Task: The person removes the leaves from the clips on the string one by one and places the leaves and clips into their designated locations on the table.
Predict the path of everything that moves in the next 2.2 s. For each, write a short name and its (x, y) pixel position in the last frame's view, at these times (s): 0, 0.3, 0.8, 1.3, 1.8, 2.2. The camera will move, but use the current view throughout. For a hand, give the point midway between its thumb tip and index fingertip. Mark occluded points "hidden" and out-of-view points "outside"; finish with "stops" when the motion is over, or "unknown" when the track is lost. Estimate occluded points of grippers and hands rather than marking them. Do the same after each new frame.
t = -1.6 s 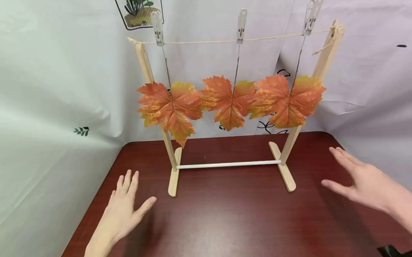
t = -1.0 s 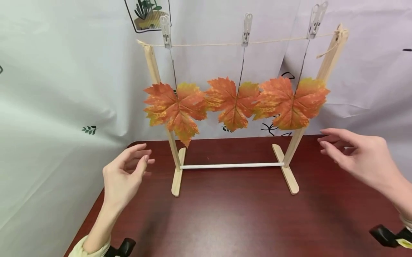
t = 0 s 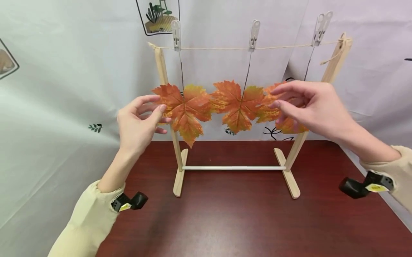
left hand: (159, 102) (163, 93) (167, 86) (171, 79) (175, 77) (177, 75)
right hand: (272, 101) (256, 88) (240, 68) (221, 52) (200, 38) (188, 30)

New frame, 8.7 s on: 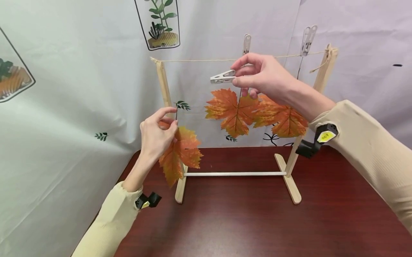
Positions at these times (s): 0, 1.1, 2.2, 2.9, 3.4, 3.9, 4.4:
orange artificial leaf: (176, 150) (171, 166) (166, 188) (161, 202) (161, 210) (161, 211) (159, 217)
white plastic clip: (223, 77) (246, 107) (267, 144) (275, 163) (279, 175) (280, 185) (282, 194)
left hand: (172, 115) (172, 134) (174, 160) (173, 172) (174, 181) (175, 185) (177, 193)
right hand: (231, 75) (255, 105) (275, 147) (283, 166) (287, 179) (288, 189) (288, 198)

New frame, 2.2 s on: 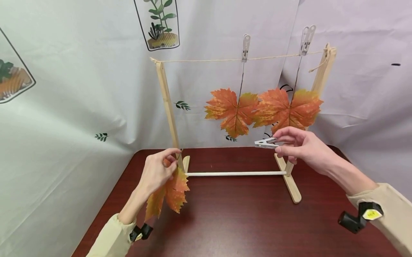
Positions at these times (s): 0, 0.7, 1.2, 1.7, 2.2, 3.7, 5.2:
orange artificial leaf: (167, 188) (162, 201) (162, 209) (162, 211) (160, 217) (156, 227) (157, 228)
white plastic clip: (267, 143) (275, 161) (279, 174) (280, 184) (282, 193) (281, 207) (279, 210)
left hand: (174, 160) (173, 172) (174, 181) (175, 185) (177, 193) (180, 207) (179, 212)
right hand: (274, 146) (283, 165) (287, 178) (288, 188) (288, 197) (287, 209) (286, 209)

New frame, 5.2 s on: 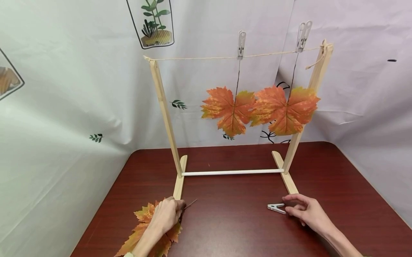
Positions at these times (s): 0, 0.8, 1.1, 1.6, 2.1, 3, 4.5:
orange artificial leaf: (154, 230) (163, 232) stops
left hand: (177, 213) (186, 167) (187, 158) (197, 146) (209, 133) (222, 101) (232, 79)
right hand: (284, 207) (290, 178) (290, 167) (289, 151) (292, 132) (289, 98) (278, 59)

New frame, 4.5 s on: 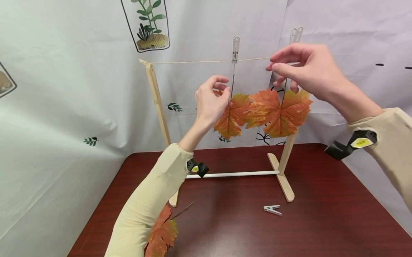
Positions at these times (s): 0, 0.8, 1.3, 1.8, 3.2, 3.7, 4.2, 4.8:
orange artificial leaf: (228, 115) (229, 114) (229, 115) (230, 115) (229, 116) (228, 117) (222, 121) (216, 127)
white plastic clip: (236, 49) (236, 49) (236, 49) (236, 49) (237, 46) (241, 42) (248, 46) (248, 53)
left hand: (227, 82) (230, 81) (231, 81) (233, 81) (232, 83) (231, 84) (224, 89) (216, 97)
right hand: (271, 63) (256, 51) (244, 46) (235, 41) (233, 35) (239, 29) (246, 34) (246, 41)

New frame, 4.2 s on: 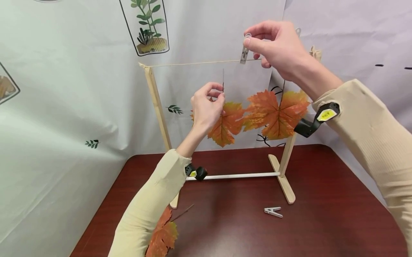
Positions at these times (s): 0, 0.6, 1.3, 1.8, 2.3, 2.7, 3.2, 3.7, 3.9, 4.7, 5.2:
orange artificial leaf: (221, 122) (215, 128) (208, 135) (203, 140) (198, 147) (195, 152) (190, 162) (183, 173) (179, 177) (166, 200) (160, 208)
white plastic clip: (245, 49) (245, 55) (242, 61) (246, 65) (254, 77) (259, 88) (263, 105) (266, 117) (267, 122) (276, 140) (277, 150)
left hand: (222, 90) (215, 99) (207, 104) (202, 109) (198, 114) (196, 120) (192, 130) (188, 142) (185, 146) (179, 165) (175, 173)
right hand: (243, 37) (242, 43) (248, 54) (255, 63) (262, 76) (268, 87) (271, 104) (274, 118) (276, 123) (284, 142) (287, 153)

